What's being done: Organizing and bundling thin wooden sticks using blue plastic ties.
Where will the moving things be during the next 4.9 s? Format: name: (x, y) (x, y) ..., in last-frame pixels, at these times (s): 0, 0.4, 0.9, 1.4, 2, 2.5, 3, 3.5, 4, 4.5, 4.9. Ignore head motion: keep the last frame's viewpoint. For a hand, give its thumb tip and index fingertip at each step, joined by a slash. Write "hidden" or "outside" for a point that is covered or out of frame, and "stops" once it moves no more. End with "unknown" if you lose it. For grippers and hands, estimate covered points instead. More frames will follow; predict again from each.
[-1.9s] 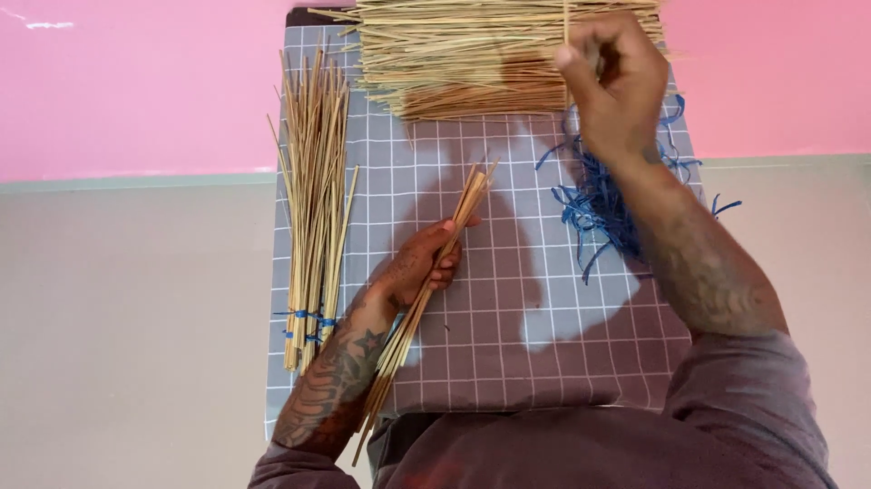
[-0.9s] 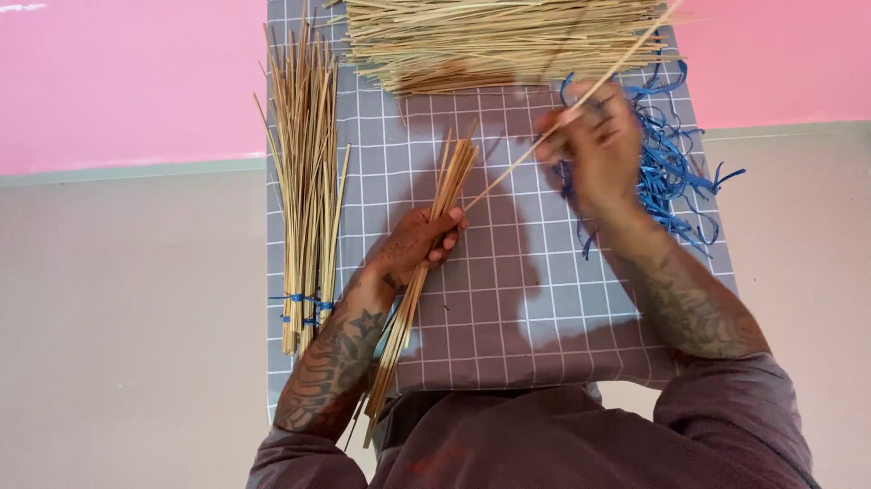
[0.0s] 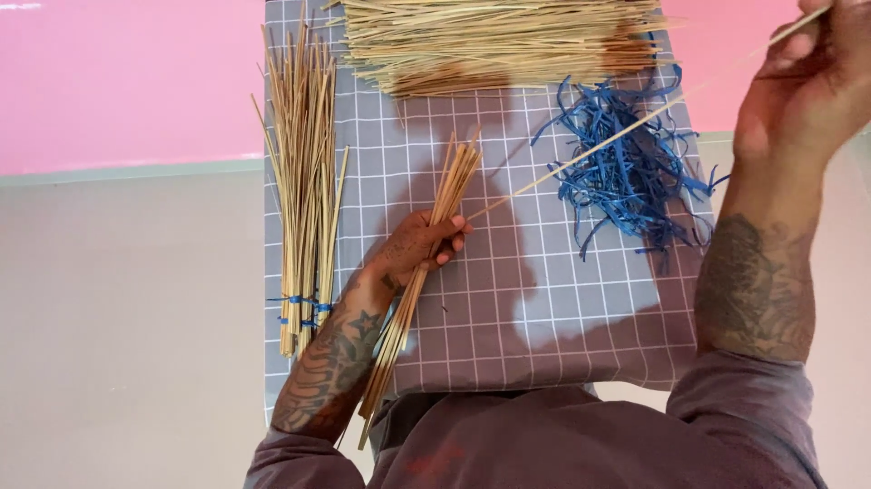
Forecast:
thin wooden stick: (648, 118) (659, 121) (450, 285) hidden hidden hidden hidden hidden hidden hidden hidden
thin wooden stick: hidden hidden hidden hidden hidden hidden (521, 85) (491, 174) (435, 246) hidden hidden
left hand: (458, 219)/(466, 231) (452, 206)/(465, 229) (433, 189)/(468, 209) (443, 206)/(467, 208) (442, 200)/(469, 207) (438, 196)/(470, 206) (449, 207)/(466, 215) (463, 228)/(469, 219) (458, 218)/(471, 219) stops
right hand: (858, 1)/(830, 9) outside/(868, 42) (432, 398)/(418, 401) (388, 373)/(389, 369) (515, 37)/(515, 34) (535, 1)/outside (502, 162)/(503, 150) (522, 110)/(531, 80) (488, 128)/(488, 114) (530, 42)/(525, 28) (542, 19)/(540, 7)

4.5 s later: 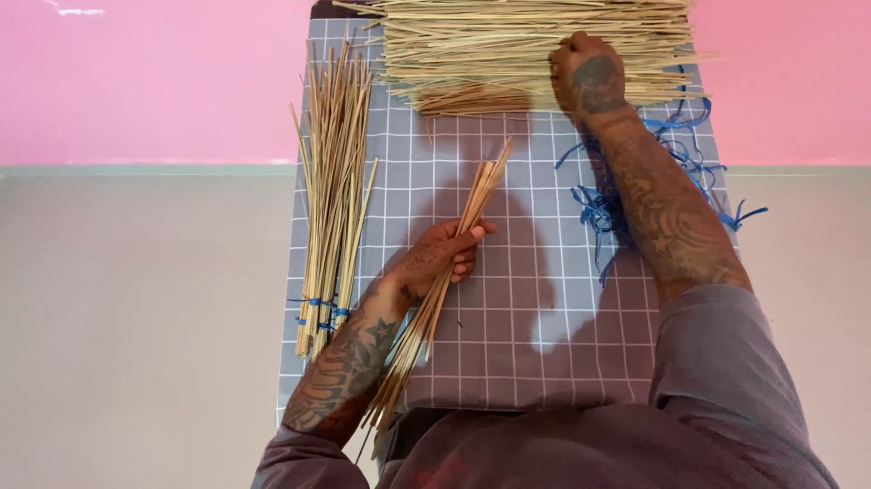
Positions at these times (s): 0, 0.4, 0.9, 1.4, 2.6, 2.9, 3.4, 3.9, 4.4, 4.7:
thin wooden stick: hidden hidden (551, 77) (454, 267) hidden hidden hidden hidden hidden hidden
thin wooden stick: hidden hidden hidden hidden hidden hidden (584, 22) (533, 149) (528, 170) (569, 142)
left hand: (480, 232)/(494, 233) (479, 230)/(495, 231) (473, 228)/(489, 231) (471, 226)/(480, 233) (482, 236)/(498, 228) (482, 236)/(496, 228) (481, 235)/(491, 230) (476, 227)/(489, 231) (482, 247)/(488, 238) (482, 241)/(481, 246)
right hand: (558, 67)/(554, 53) (572, 47)/(571, 35) (543, 122)/(542, 119) (458, 284)/(461, 284) (542, 68)/(536, 57) (537, 52)/(534, 43) outside (562, 97)/(601, 29) (565, 118)/(587, 86) (604, 97)/(618, 79)

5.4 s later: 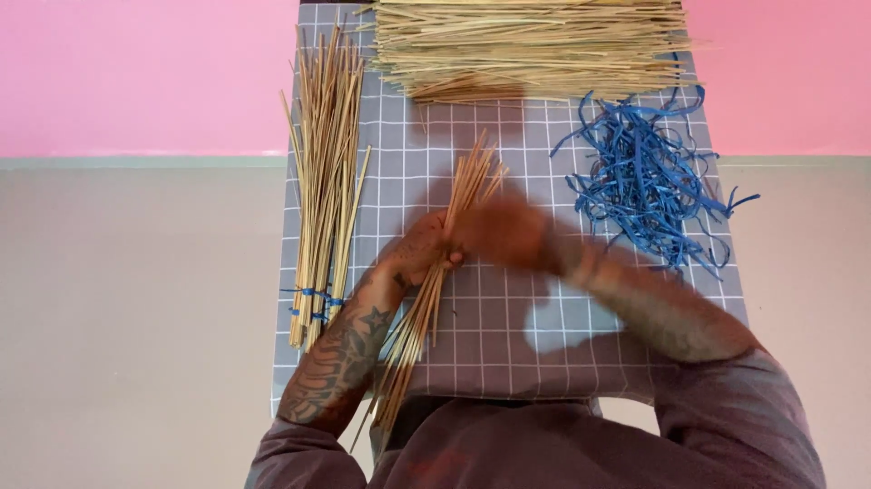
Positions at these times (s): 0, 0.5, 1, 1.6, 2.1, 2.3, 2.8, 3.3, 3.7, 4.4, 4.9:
thin wooden stick: hidden hidden hidden (567, 72) (553, 107) (506, 196) hidden hidden hidden hidden hidden
thin wooden stick: hidden hidden hidden hidden hidden hidden hidden hidden hidden (503, 153) (462, 252)
left hand: (477, 213)/(480, 225) (475, 214)/(491, 216) (473, 211)/(491, 216) (469, 211)/(485, 222) (473, 222)/(469, 229) (464, 206)/(471, 225) (477, 220)/(472, 234) (475, 219)/(467, 232) (476, 218)/(467, 232) (461, 199)/(469, 223) (463, 202)/(469, 224)
right hand: (465, 233)/(453, 229) (547, 61)/(546, 50) (560, 39)/(553, 30) (547, 104)/(544, 90) (535, 128)/(537, 117) (519, 170)/(517, 170) (460, 256)/(456, 262) (539, 69)/(532, 57) (530, 49)/(532, 43) (502, 192)/(502, 186) (457, 263)/(457, 266)

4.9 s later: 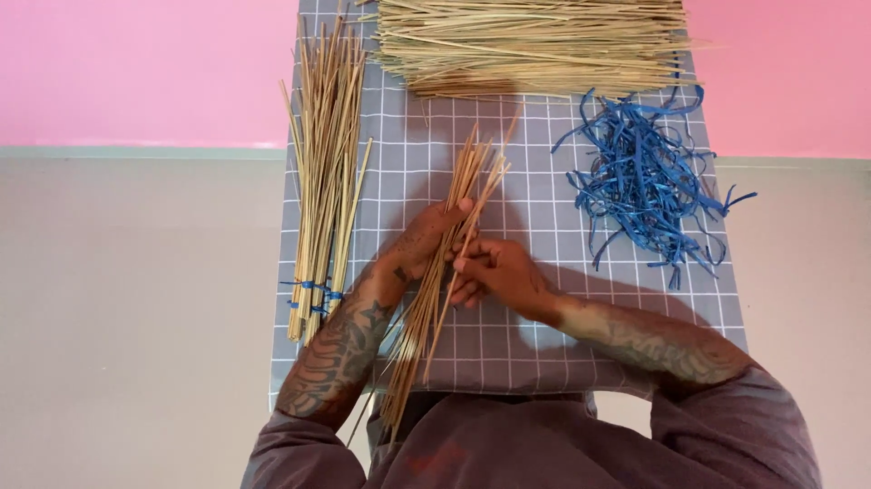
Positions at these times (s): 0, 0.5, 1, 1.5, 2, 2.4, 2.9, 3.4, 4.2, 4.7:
thin wooden stick: hidden hidden hidden hidden (513, 163) (538, 149) (501, 179) hidden hidden hidden
left hand: (467, 200)/(472, 221) (479, 217)/(474, 220) (474, 218)/(492, 207) (472, 217)/(490, 209) (472, 201)/(474, 214) (485, 239)/(484, 225) (482, 232)/(491, 224) (477, 216)/(490, 217) (474, 211)/(490, 212) (472, 210)/(486, 217)
right hand: (459, 261)/(459, 263) (512, 184)/(515, 196) (556, 43)/(556, 38) (580, 28)/(575, 20) (498, 200)/(497, 189) (564, 103)/(562, 106) (570, 68)/(573, 47) (538, 70)/(532, 64) (566, 32)/(560, 21) (528, 134)/(526, 125)

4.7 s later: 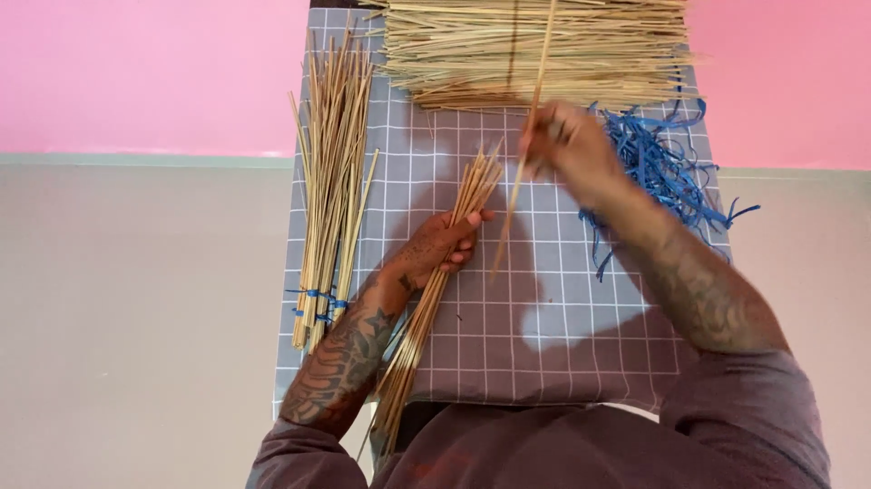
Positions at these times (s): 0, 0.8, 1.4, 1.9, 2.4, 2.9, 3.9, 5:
thin wooden stick: (529, 132) (501, 183) hidden hidden hidden hidden hidden hidden
left hand: (476, 215)/(489, 222) (484, 233)/(491, 227) (479, 218)/(493, 218) (480, 217)/(488, 217) (479, 213)/(488, 217) (478, 216)/(487, 220) (483, 237)/(488, 229) (478, 220)/(488, 223)
right hand: (532, 141)/(531, 132) (546, 105)/(585, 42) (517, 100)/(518, 103) (551, 52)/(551, 44) (550, 52)/(554, 44) (574, 3)/(577, 3) (608, 40)/outside (538, 63)/(537, 55)

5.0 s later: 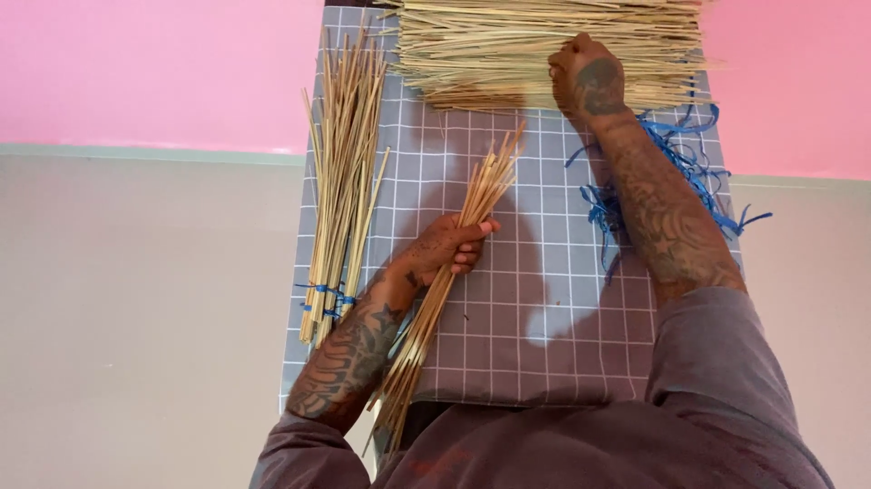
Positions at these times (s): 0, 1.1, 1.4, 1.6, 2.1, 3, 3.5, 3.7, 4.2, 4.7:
thin wooden stick: hidden hidden hidden hidden hidden hidden (599, 60) (555, 150) hidden hidden
left hand: (485, 227)/(495, 230) (487, 227)/(482, 238) (476, 213)/(487, 232) (462, 198)/(492, 225) (487, 225)/(485, 232) (484, 222)/(478, 235) (480, 220)/(486, 231) (481, 216)/(485, 232) (475, 207)/(481, 232) (480, 228)/(488, 230)
right hand: (551, 68)/(549, 60) (566, 78)/(567, 67) (498, 200)/(488, 199) (466, 241)/(474, 238) (551, 82)/(549, 71) (591, 39)/(582, 29) (598, 53)/(591, 57) (531, 164)/(540, 171) (463, 278)/(457, 277) (451, 139)/(437, 140)

